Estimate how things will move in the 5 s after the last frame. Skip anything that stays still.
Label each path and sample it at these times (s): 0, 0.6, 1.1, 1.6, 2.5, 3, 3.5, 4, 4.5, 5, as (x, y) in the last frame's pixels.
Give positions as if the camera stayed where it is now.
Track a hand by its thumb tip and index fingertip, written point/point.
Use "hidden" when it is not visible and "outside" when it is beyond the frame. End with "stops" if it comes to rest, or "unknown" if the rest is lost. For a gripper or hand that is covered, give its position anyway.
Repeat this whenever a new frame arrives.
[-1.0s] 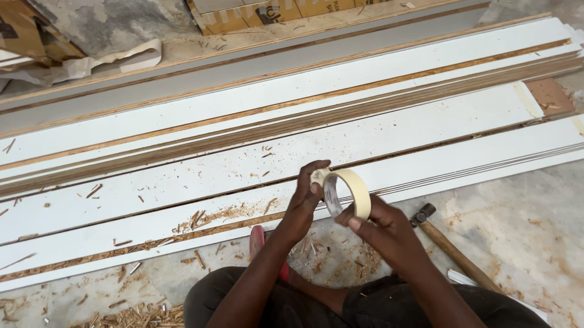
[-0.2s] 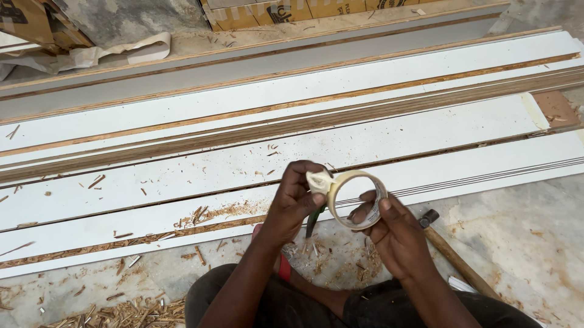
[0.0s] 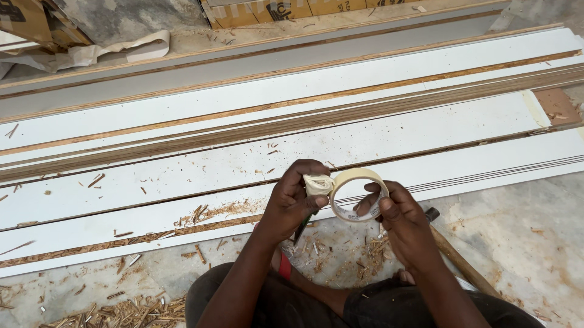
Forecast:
roll of cream masking tape: (359, 195) (347, 185) (336, 203) (362, 207) (374, 194) (371, 185) (367, 179) (350, 185) (341, 201) (356, 217)
green chisel with tape-wrapped handle: (316, 190) (316, 189) (315, 177) (328, 191) (351, 221) (341, 223) (329, 206) (321, 203) (314, 199) (326, 188)
left hand: (326, 203)/(322, 178) (328, 196)/(332, 178) (324, 183)/(322, 163) (335, 200)/(339, 174) (365, 231)/(355, 208) (344, 218)/(356, 179) (321, 202)/(342, 179) (325, 201)/(331, 187) (320, 190)/(324, 176) (327, 187)/(340, 173)
right hand: (385, 197)/(367, 189) (344, 221)/(353, 196) (340, 229)/(341, 221) (386, 228)/(367, 202) (399, 196)/(379, 175) (353, 216)/(369, 185) (354, 207)/(356, 193) (345, 213)/(344, 199) (344, 220)/(342, 215) (373, 230)/(353, 232)

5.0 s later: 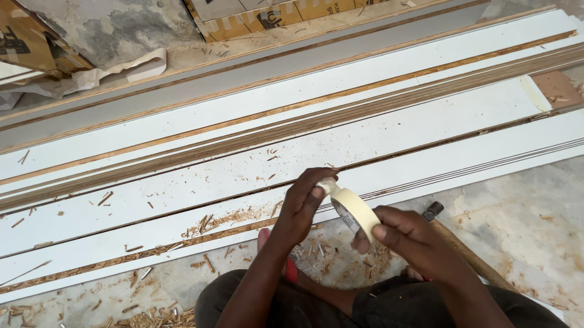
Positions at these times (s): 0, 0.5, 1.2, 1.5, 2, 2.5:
roll of cream masking tape: (356, 215) (382, 203) (375, 183) (377, 186) (386, 194) (361, 206)
green chisel with tape-wrapped handle: (324, 188) (352, 217) (358, 218) (350, 221) (356, 235) (328, 205)
left hand: (324, 187)/(336, 172) (361, 225)/(367, 206) (367, 225)/(369, 209) (374, 232)/(364, 210) (384, 256)/(368, 228) (345, 214)/(340, 179)
right hand: (373, 227)/(354, 230) (400, 212)/(371, 186) (386, 206)/(381, 167) (386, 206)/(382, 167) (383, 200)/(373, 170) (368, 203)/(356, 211)

